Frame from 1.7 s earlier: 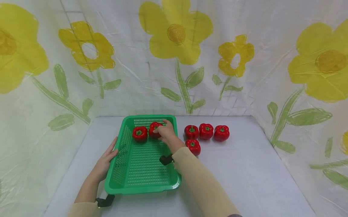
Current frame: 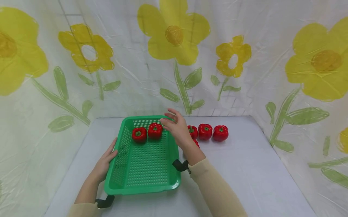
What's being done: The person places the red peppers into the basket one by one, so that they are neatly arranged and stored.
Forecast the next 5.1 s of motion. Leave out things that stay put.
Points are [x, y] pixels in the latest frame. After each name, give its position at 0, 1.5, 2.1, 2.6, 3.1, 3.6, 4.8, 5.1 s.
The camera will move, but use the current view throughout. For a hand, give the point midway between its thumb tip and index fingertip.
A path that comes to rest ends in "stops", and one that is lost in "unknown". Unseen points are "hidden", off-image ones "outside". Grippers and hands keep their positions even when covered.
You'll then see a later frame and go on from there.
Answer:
right hand: [162, 114] [183, 123] [191, 130] [192, 139] [192, 143] [191, 144] [192, 142] [192, 140]

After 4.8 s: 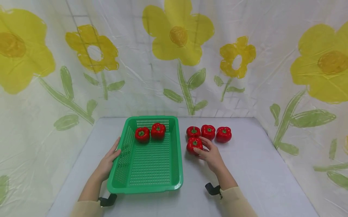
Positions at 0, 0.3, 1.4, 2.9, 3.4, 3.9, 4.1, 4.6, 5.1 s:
red bell pepper: [195, 145] [194, 143] [191, 135] [174, 126] [167, 124] [161, 125] [158, 127] [152, 130] [147, 135]
right hand: [194, 143] [194, 141] [192, 132] [174, 123] [167, 120] [162, 121] [158, 122] [151, 126] [146, 131]

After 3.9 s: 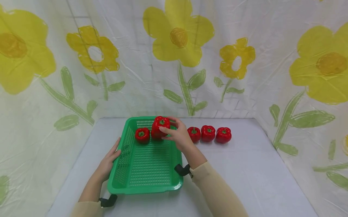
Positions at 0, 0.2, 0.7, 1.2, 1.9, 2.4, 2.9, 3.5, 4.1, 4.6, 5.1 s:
red bell pepper: [162, 125] [158, 127] [152, 130] [148, 135] [142, 142] [141, 144] [140, 146] stops
right hand: [162, 122] [158, 123] [151, 126] [146, 131] [141, 139] [140, 142] [140, 144] [139, 145] [139, 144] [140, 142] [144, 136]

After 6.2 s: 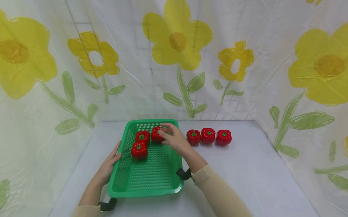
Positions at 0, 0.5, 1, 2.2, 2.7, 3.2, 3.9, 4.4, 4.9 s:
right hand: [157, 128] [166, 128] [175, 128] [193, 127] [201, 127] [210, 125] [222, 125] [230, 127] [226, 131]

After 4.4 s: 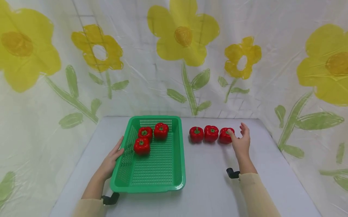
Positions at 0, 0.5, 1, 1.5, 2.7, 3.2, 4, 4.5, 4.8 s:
red bell pepper: [226, 135] [226, 135] [227, 135] [228, 135] [230, 127] [226, 124] [214, 124] [206, 125] [201, 125]
right hand: [234, 126] [230, 129] [229, 131] [229, 131] [234, 123] [229, 120] [215, 119] [208, 120] [202, 120]

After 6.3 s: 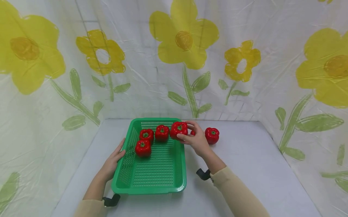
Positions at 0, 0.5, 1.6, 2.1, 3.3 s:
red bell pepper: [179, 131] [172, 134] [163, 142] [161, 144] [161, 147]
right hand: [179, 127] [172, 131] [162, 139] [159, 142] [159, 145]

